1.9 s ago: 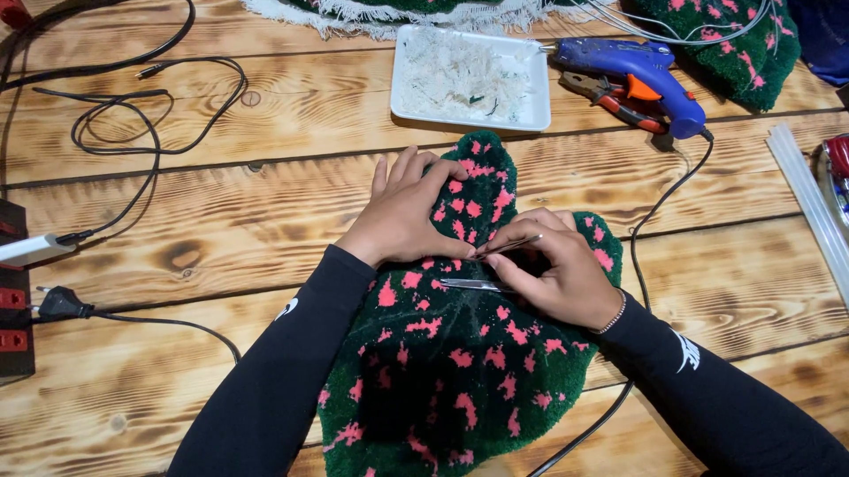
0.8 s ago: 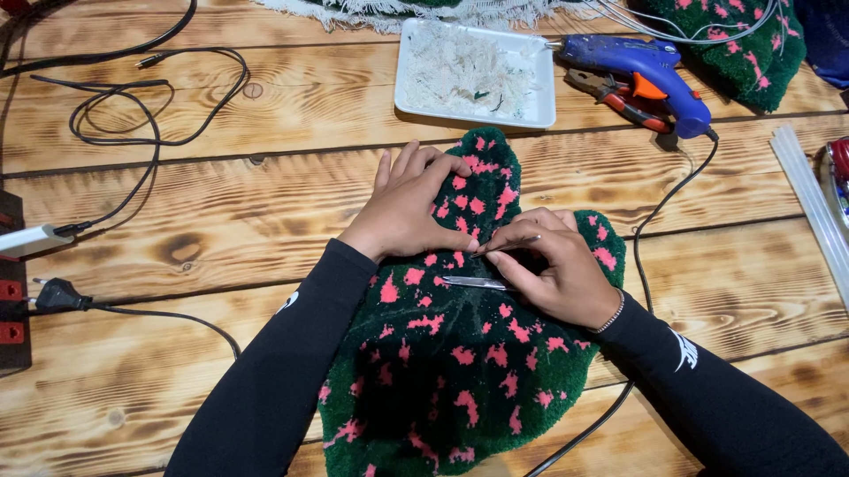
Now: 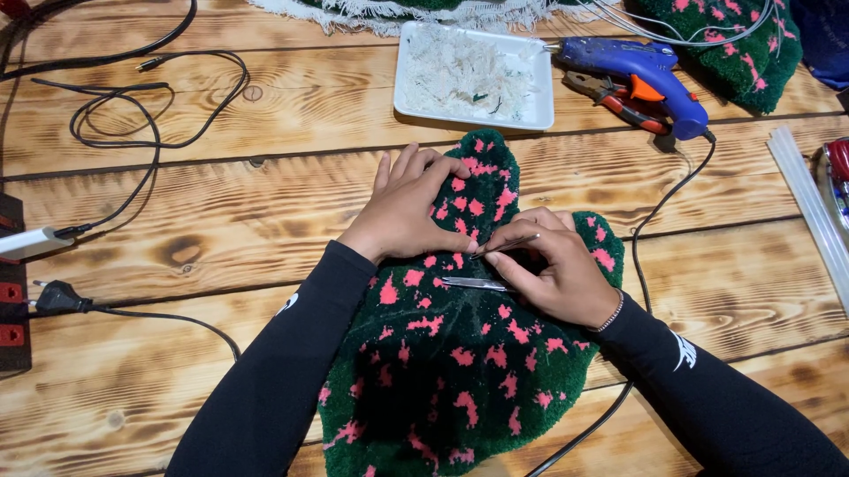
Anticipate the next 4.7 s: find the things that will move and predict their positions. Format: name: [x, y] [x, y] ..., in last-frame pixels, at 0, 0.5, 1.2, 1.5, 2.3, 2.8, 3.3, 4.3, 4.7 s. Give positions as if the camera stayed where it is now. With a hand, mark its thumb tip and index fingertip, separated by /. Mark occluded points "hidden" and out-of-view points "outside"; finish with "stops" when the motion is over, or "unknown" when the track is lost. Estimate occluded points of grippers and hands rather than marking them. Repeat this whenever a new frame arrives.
metal tweezers: [508, 246] [521, 239] [510, 243] [512, 237] [497, 210] [489, 206] stops
silver scissors: [495, 285] [495, 285] [495, 285] [495, 285] [495, 285] [518, 292] [539, 291] [536, 294] [532, 296]
left hand: [473, 254]/[464, 177] [471, 253]/[463, 178] [471, 249]/[463, 177] [477, 247]/[480, 230] [480, 249]/[478, 242] stops
right hand: [493, 264]/[493, 249] [500, 258]/[501, 247] [494, 263]/[492, 249] [493, 262]/[494, 245] [532, 260]/[527, 236] [571, 309]/[547, 277] [584, 330]/[575, 297] [567, 333]/[567, 319] [558, 343]/[555, 332]

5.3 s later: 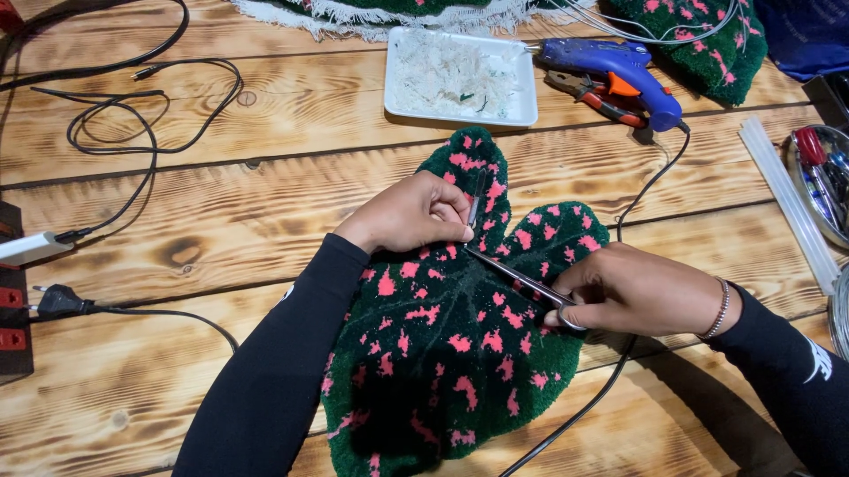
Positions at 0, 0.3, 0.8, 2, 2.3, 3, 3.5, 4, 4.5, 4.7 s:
metal tweezers: [475, 203] [476, 203] [476, 204] [475, 201] [475, 200] [474, 198] [449, 73] [426, 68] [400, 116] [369, 146]
silver scissors: [523, 280] [522, 280] [520, 282] [522, 280] [520, 280] [519, 280] [527, 282] [530, 284] [532, 262] [526, 257]
left hand: [468, 239]/[462, 233] [469, 240]/[462, 234] [468, 241]/[462, 234] [467, 241]/[461, 234] [468, 240]/[462, 233] [468, 235]/[463, 230] [459, 118]/[450, 117] [434, 98]/[428, 95] [416, 146]/[410, 155] [389, 174]/[388, 183]
right hand: [554, 324]/[543, 319] [556, 324]/[543, 320] [546, 328]/[540, 322] [548, 323]/[544, 313] [549, 324]/[552, 312] [541, 328]/[556, 312] [542, 335]/[568, 321] [547, 333]/[574, 320] [544, 317]/[560, 302] [540, 315]/[539, 291]

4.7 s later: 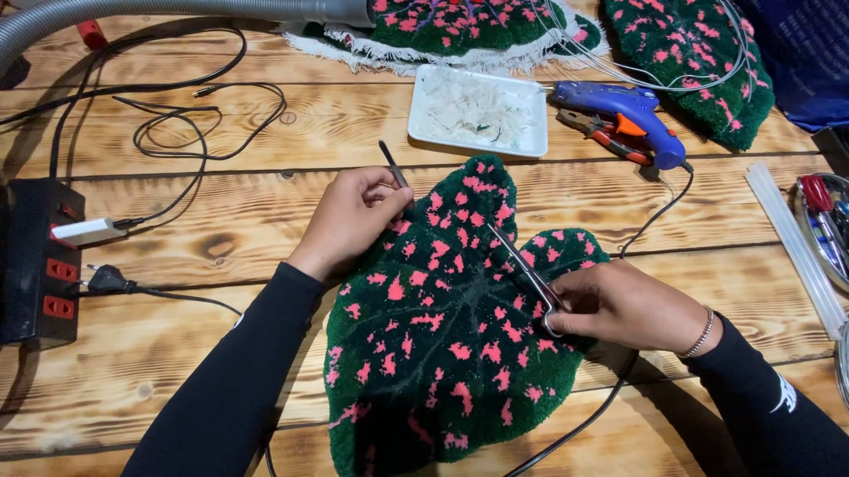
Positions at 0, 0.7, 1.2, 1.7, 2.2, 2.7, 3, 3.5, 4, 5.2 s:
metal tweezers: [394, 167] [411, 169] [420, 175] [446, 217] [454, 234] [433, 262] [407, 276] [386, 246] [378, 244] [380, 239]
silver scissors: [528, 272] [482, 310] [459, 309] stops
left hand: [409, 192]/[408, 200] [415, 201]/[419, 191] [413, 210]/[416, 189] [400, 238]/[402, 222] [358, 251]/[357, 235] [348, 264]/[344, 251] [345, 281]/[342, 267] [349, 283]/[339, 274] stops
right hand: [542, 329]/[543, 308] [531, 324]/[508, 306] [506, 307]/[499, 285] [439, 229]/[432, 222] [443, 249]/[438, 239] [422, 281]/[418, 271] [399, 298]/[394, 290] [380, 262]/[375, 251] [372, 259]/[370, 250] [373, 257]/[373, 246]

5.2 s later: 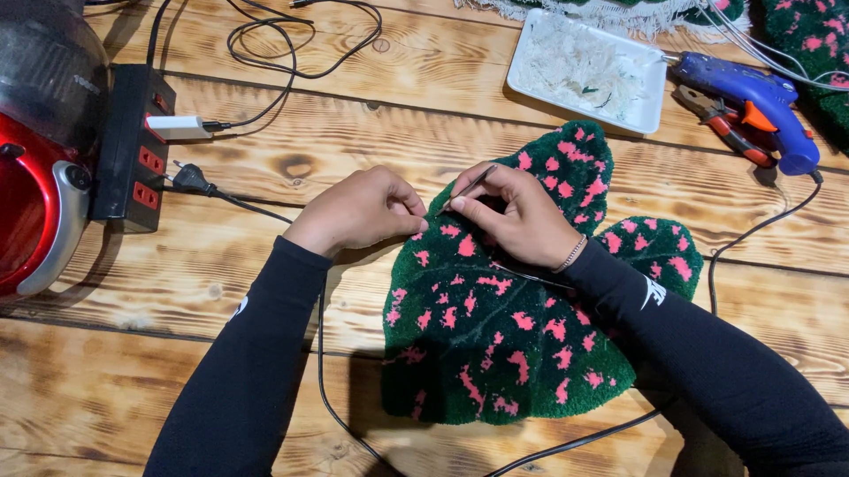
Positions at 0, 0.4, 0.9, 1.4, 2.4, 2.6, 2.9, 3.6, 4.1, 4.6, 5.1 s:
metal tweezers: [467, 189] [468, 187] [464, 191] [473, 180] [477, 179] [469, 190] [463, 192] [458, 171] [424, 185] [425, 176] [424, 172]
silver scissors: [532, 277] [532, 277] [532, 277] [532, 277] [532, 277] [532, 277] [532, 277] [532, 277] [559, 286] [548, 284] [503, 246]
left hand: [423, 230]/[415, 221] [423, 230]/[416, 221] [423, 230]/[416, 221] [423, 231]/[417, 221] [423, 230]/[417, 221] [422, 230]/[419, 219] [422, 226]/[424, 215] [440, 206]/[439, 205] [429, 215]/[429, 211] stops
right hand: [457, 206]/[457, 195] [457, 205]/[457, 192] [455, 208]/[454, 196] [459, 197]/[459, 189] [463, 196]/[465, 189] [458, 208]/[458, 195] [453, 210]/[452, 198] [454, 196]/[458, 180] [607, 319]/[599, 281] [594, 317]/[589, 294] [529, 287]/[549, 265]

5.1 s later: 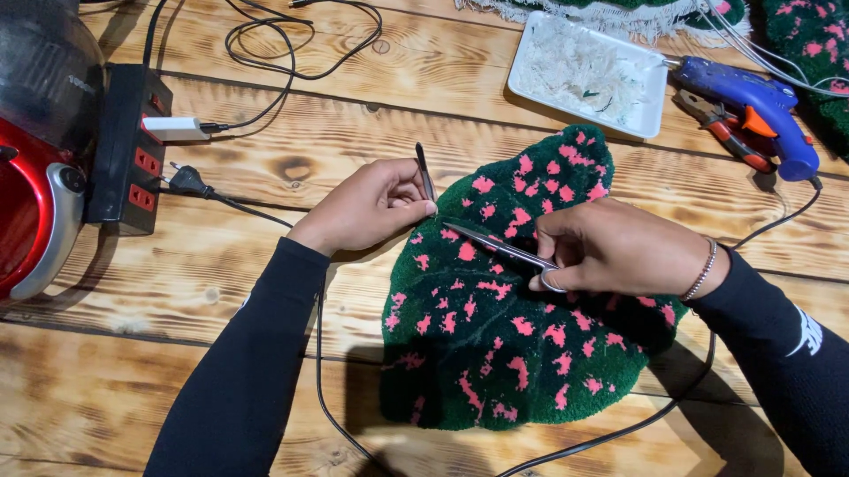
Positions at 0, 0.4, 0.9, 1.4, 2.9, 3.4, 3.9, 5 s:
metal tweezers: [426, 174] [426, 174] [426, 174] [427, 176] [442, 230] [442, 232] [443, 230] [448, 220]
silver scissors: [504, 248] [499, 245] [496, 247] [493, 248] [512, 281] [510, 285] [511, 285] [516, 280]
left hand: [434, 211]/[427, 207] [434, 212]/[427, 208] [434, 214]/[427, 210] [434, 215]/[427, 211] [441, 255]/[438, 247] [442, 260]/[439, 251] [444, 258]/[439, 250] [449, 252]/[447, 245]
right hand: [530, 289]/[550, 267] [520, 289]/[548, 264] [518, 286]/[541, 261] [517, 288]/[537, 263] [550, 325]/[569, 303] [540, 334]/[564, 302] [537, 336]/[563, 303] [546, 326]/[568, 295]

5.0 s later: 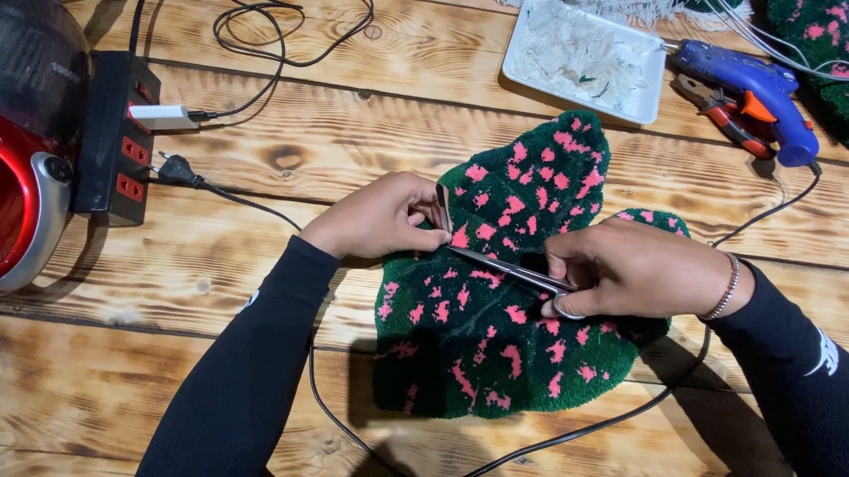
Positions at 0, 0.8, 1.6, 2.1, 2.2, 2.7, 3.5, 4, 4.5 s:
metal tweezers: [444, 211] [434, 190] [432, 186] [470, 201] [471, 199] [513, 202] [522, 228] [517, 226] [512, 226]
silver scissors: [515, 272] [519, 273] [544, 271] [537, 306] [531, 313] stops
left hand: [445, 244]/[444, 236] [442, 225]/[442, 216] [441, 218]/[437, 212] [467, 235]/[464, 222] [468, 230]/[463, 219] [486, 236]/[485, 221] [468, 238]/[456, 189] stops
right hand: [545, 318]/[567, 286] [561, 312]/[577, 290] [589, 312]/[609, 295] [587, 338]/[580, 312] [588, 338]/[571, 309] [506, 225]/[502, 211] [506, 243]/[504, 231] [500, 242]/[500, 228] [497, 241]/[501, 229]

